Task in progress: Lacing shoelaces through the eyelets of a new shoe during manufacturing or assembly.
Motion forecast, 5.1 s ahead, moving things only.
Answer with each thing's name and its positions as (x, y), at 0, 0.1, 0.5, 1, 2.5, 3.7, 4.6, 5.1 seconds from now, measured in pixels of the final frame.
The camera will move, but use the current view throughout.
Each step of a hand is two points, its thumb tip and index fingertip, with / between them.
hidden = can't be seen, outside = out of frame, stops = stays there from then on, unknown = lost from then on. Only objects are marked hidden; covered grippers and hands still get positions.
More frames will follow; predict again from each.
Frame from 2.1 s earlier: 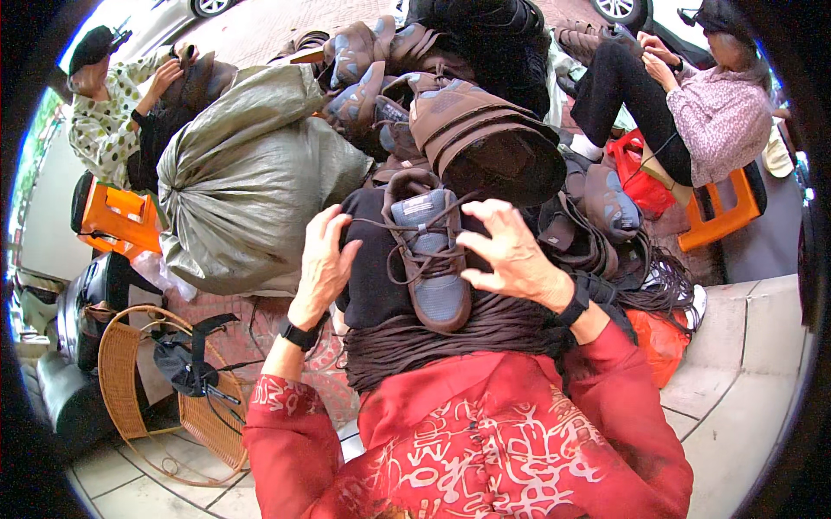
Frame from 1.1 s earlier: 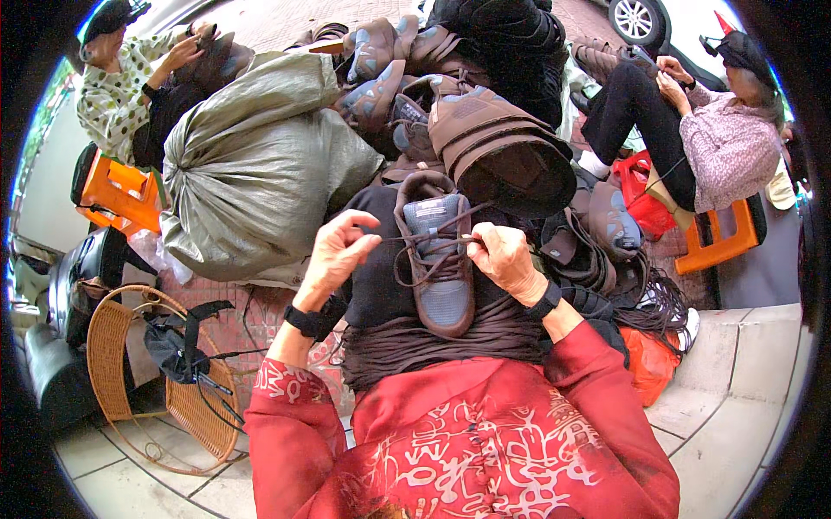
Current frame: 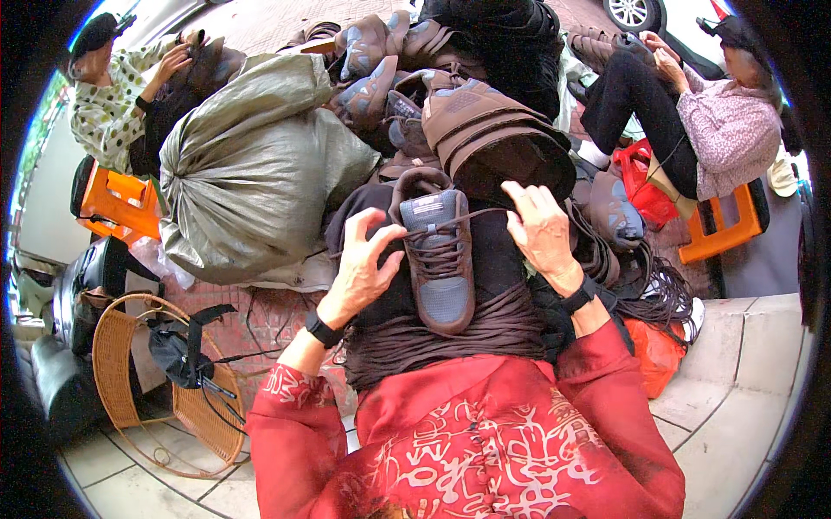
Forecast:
left hand: (397, 254)/(401, 234) (411, 258)/(412, 247) (424, 270)/(420, 267) (411, 254)/(402, 251) (410, 243)/(408, 222) (404, 240)/(407, 220) (397, 241)/(397, 230) (296, 303)/(298, 295)
right hand: (512, 214)/(510, 189) (490, 220)/(483, 197) (470, 235)/(470, 228) (461, 237)/(464, 228) (448, 224)/(455, 220) (449, 224)/(451, 225) (493, 222)/(488, 218) (604, 213)/(602, 202)

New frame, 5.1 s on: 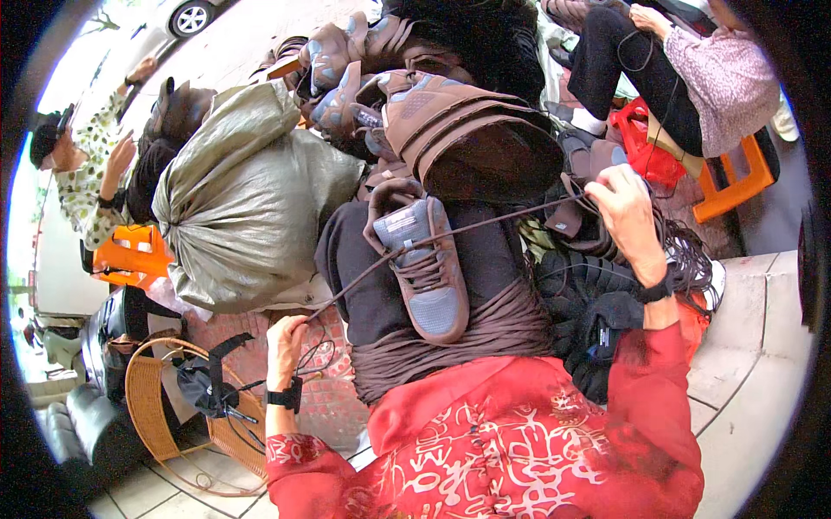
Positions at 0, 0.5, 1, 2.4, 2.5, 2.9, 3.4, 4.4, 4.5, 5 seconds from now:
dark brown shoelace: (418, 257) (414, 258) (419, 263) (426, 266) (426, 266) (429, 266) (430, 266) (429, 271) (429, 271) (419, 256)
left hand: (304, 326)/(304, 318) (292, 251)/(292, 244) (389, 208)/(397, 215) (396, 252)/(397, 253) (396, 252)/(396, 254) (399, 248)/(395, 249) (397, 245)/(399, 244) (392, 242)/(385, 243) (394, 243)/(388, 243) (384, 256)/(384, 254)
right hand: (597, 194)/(593, 182) (483, 215)/(478, 197) (450, 234)/(449, 233) (412, 240)/(402, 233) (413, 241)/(403, 232) (416, 241)/(403, 232) (413, 238)/(407, 232) (407, 240)/(409, 235) (409, 240)/(409, 236) (431, 211)/(424, 198)

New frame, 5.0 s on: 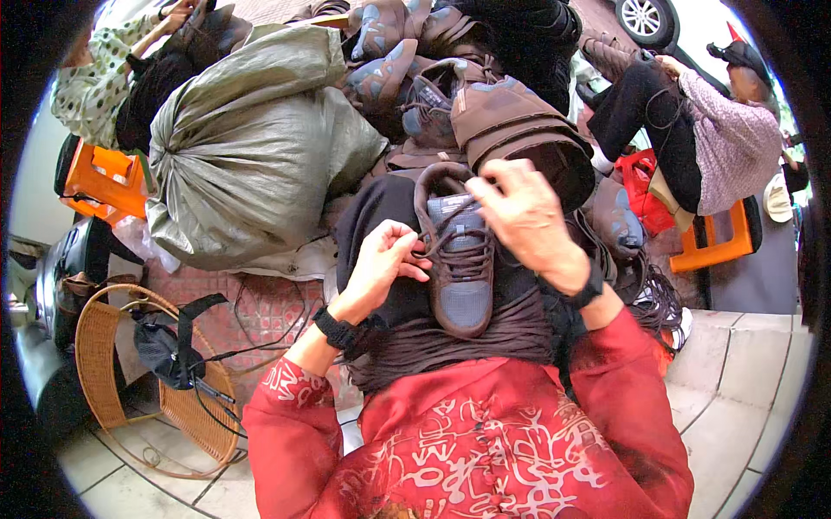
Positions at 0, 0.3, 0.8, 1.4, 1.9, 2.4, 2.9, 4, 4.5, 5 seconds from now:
dark brown shoelace: (458, 244) (457, 249) (456, 249) (465, 239) (468, 252) (456, 249) (451, 234) (450, 191) (455, 192) (470, 210)
left hand: (416, 237)/(414, 234) (424, 242)/(419, 243) (413, 239)/(404, 230) (417, 240)/(415, 232) (473, 224)/(476, 216) (423, 217)/(422, 211) (289, 204)/(289, 205) (401, 140)/(405, 123) (415, 139)/(396, 125) (437, 214)/(437, 200)
right hand: (487, 203)/(485, 189) (460, 212)/(461, 205) (456, 216)/(456, 211) (501, 193)/(499, 175) (491, 226)/(482, 196) (480, 229)/(484, 202) (484, 206)/(480, 198) (425, 121)/(414, 109) (431, 137)/(419, 139) (558, 90)/(543, 93)

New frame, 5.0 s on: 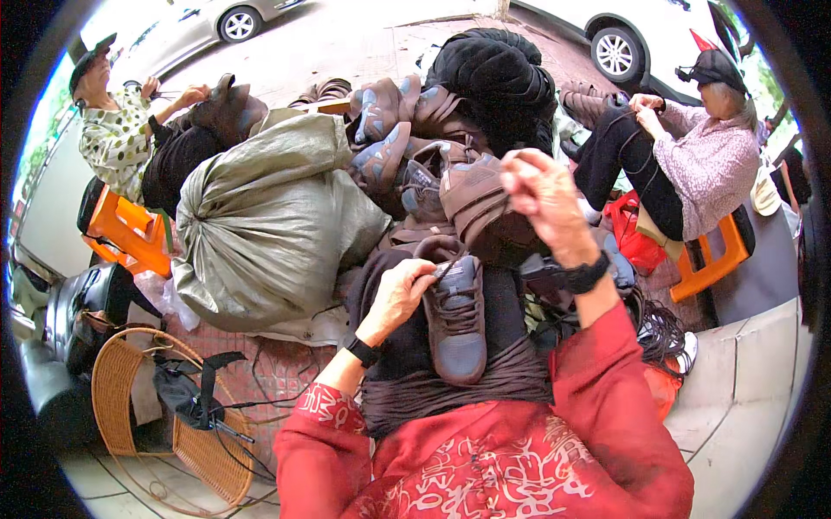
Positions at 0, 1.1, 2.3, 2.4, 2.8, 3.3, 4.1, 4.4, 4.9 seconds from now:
dark brown shoelace: (457, 272) (460, 248) (460, 300) (458, 287) (454, 282) (455, 298) (453, 299) (453, 301) (447, 293)
left hand: (432, 279)/(432, 268) (417, 279)/(436, 262) (445, 275)/(450, 270) (447, 278)/(450, 273) (451, 274)/(450, 273) (449, 273)/(452, 269) (444, 270)/(440, 270) (450, 280)/(446, 273) (441, 266)/(438, 264)
right hand: (515, 161)/(504, 166) (440, 172)/(430, 170) (452, 256)/(444, 248) (451, 244)/(450, 246) (463, 243)/(451, 231) (453, 275)/(453, 267) (454, 271)/(451, 277) (452, 279)/(452, 280) (449, 265)/(444, 265)

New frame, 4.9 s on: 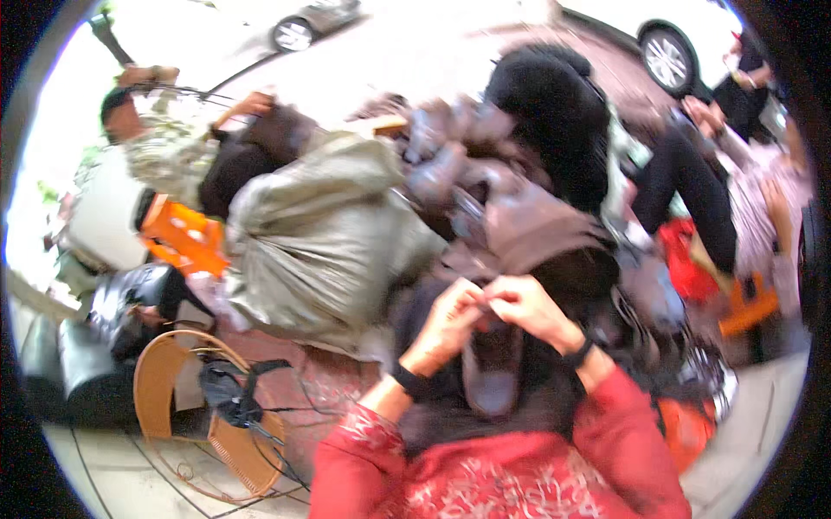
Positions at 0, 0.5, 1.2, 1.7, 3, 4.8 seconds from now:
brown and blue shoe upper: (492, 354) (492, 354) (492, 354) (494, 350) (496, 352) (555, 278)
left hand: (485, 305)/(483, 302) (487, 316)/(486, 311) (503, 295)/(504, 296) (459, 337)/(472, 310) (489, 255)/(459, 206) (468, 306)/(488, 287)
right hand: (493, 305)/(488, 304) (500, 287)/(496, 283) (506, 284)/(500, 281) (529, 317)/(515, 309) (479, 321)/(490, 316) (550, 270)/(539, 257)

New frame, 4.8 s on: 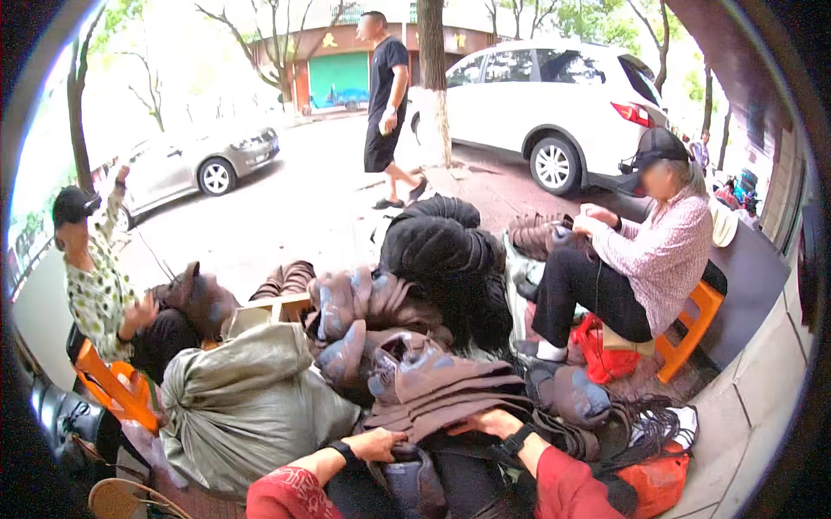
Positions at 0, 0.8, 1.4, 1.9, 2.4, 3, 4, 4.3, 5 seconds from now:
brown and blue shoe upper: (467, 418) (478, 391) (463, 397) (452, 408) hidden hidden hidden hidden hidden
brown and blue shoe upper: (415, 483) (421, 479) (417, 488) (411, 496) stops
nested stack of brown shoe uppers: (461, 393) (473, 375) (453, 382) (444, 387) (455, 394) stops
left hand: (393, 455)/(409, 436) (413, 444)/(410, 420) (402, 449)/(395, 433) (391, 449)/(377, 449) (389, 450)/(386, 441) (384, 457)/(382, 438) (372, 470)/(378, 449) (381, 467)/(378, 450) (375, 505)/(371, 504)
right hand: (464, 410)/(451, 401) (475, 377)/(464, 376) (457, 381)/(446, 381) (456, 390)/(443, 392) (453, 447)/(451, 443) (409, 473)/(408, 450) (383, 482)/(384, 463) (423, 473)/(418, 451) outside

